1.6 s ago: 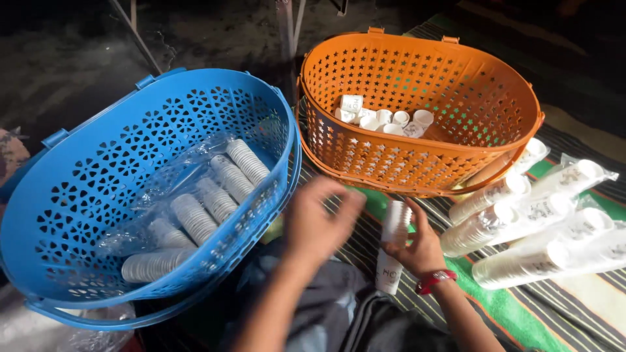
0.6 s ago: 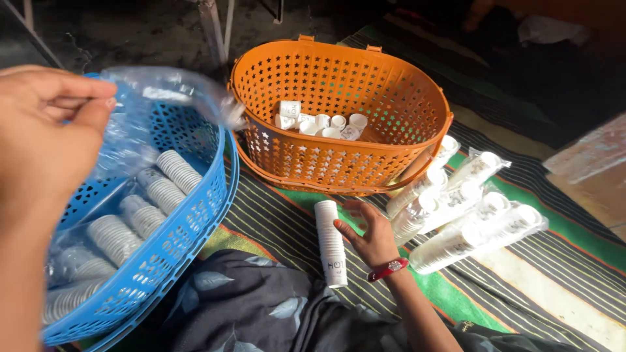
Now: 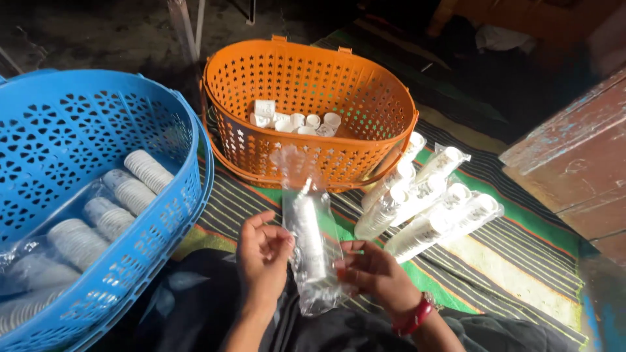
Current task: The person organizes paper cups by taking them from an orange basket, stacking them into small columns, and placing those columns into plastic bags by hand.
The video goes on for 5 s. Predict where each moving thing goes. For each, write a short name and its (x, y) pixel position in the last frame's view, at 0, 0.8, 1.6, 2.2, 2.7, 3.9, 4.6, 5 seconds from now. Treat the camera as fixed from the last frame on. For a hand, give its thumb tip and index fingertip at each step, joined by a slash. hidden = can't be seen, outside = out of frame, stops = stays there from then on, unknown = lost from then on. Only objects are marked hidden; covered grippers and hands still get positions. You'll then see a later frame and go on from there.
stack of white paper cups: (309, 238) (309, 238) (309, 238) (309, 238) (309, 238) (318, 217) (315, 228) (316, 227)
clear plastic bag: (309, 235) (301, 234) (292, 241) (294, 243) (387, 329) (466, 204) (359, 215) (359, 206)
left hand: (294, 238)/(275, 216) (281, 225)/(277, 209) (226, 216)/(214, 212) (241, 222)/(227, 207) (312, 257)/(319, 263) (323, 233)/(321, 203) (313, 201)/(314, 200) (309, 208)/(305, 206)
right hand: (346, 274)/(341, 250) (350, 271)/(351, 244) (358, 258)/(360, 243) (360, 250)/(366, 231) (337, 286)/(323, 265) (342, 201)/(343, 195) (335, 203)/(336, 201) (338, 205)/(336, 204)

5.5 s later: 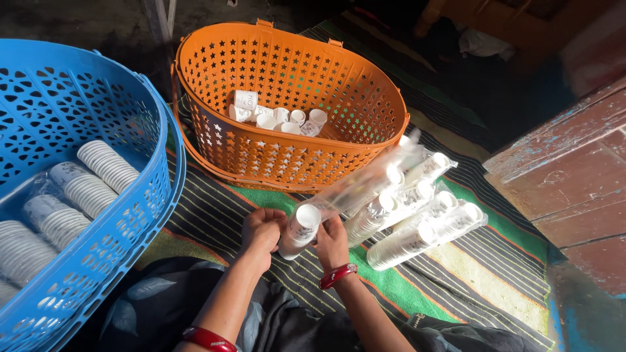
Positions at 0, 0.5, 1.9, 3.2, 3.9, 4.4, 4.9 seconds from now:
stack of white paper cups: (298, 232) (300, 229) (302, 230) (284, 225) (300, 245) (305, 243) (287, 234)
clear plastic bag: (352, 188) (310, 200) (307, 222) (279, 221) (300, 243) (307, 231) (291, 223)
left hand: (286, 220)/(284, 217) (283, 232)/(278, 230) (289, 257)/(281, 207) (282, 206)/(281, 241) (307, 211)/(306, 209) (312, 234)/(300, 205) (284, 205)/(273, 189)
right hand: (316, 219)/(313, 210) (308, 235)/(310, 227) (281, 251)/(286, 229) (315, 230)/(314, 220) (316, 274)/(310, 201) (320, 210)/(326, 202) (305, 217)/(317, 194)

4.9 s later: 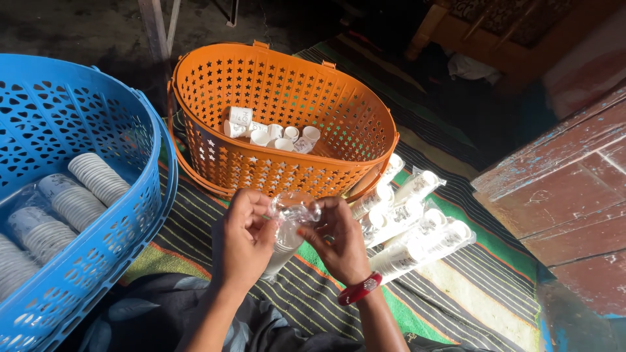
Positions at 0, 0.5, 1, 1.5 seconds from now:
stack of white paper cups: (282, 247) (282, 240) (278, 230) (352, 236)
clear plastic bag: (286, 237) (282, 240) (278, 230) (352, 236)
left hand: (280, 219)/(270, 202) (274, 263)/(280, 226) (271, 220)/(262, 206) (293, 207)/(312, 212)
right hand: (300, 231)/(312, 209) (304, 257)/(295, 235) (287, 261)/(290, 211) (360, 272)/(383, 217)

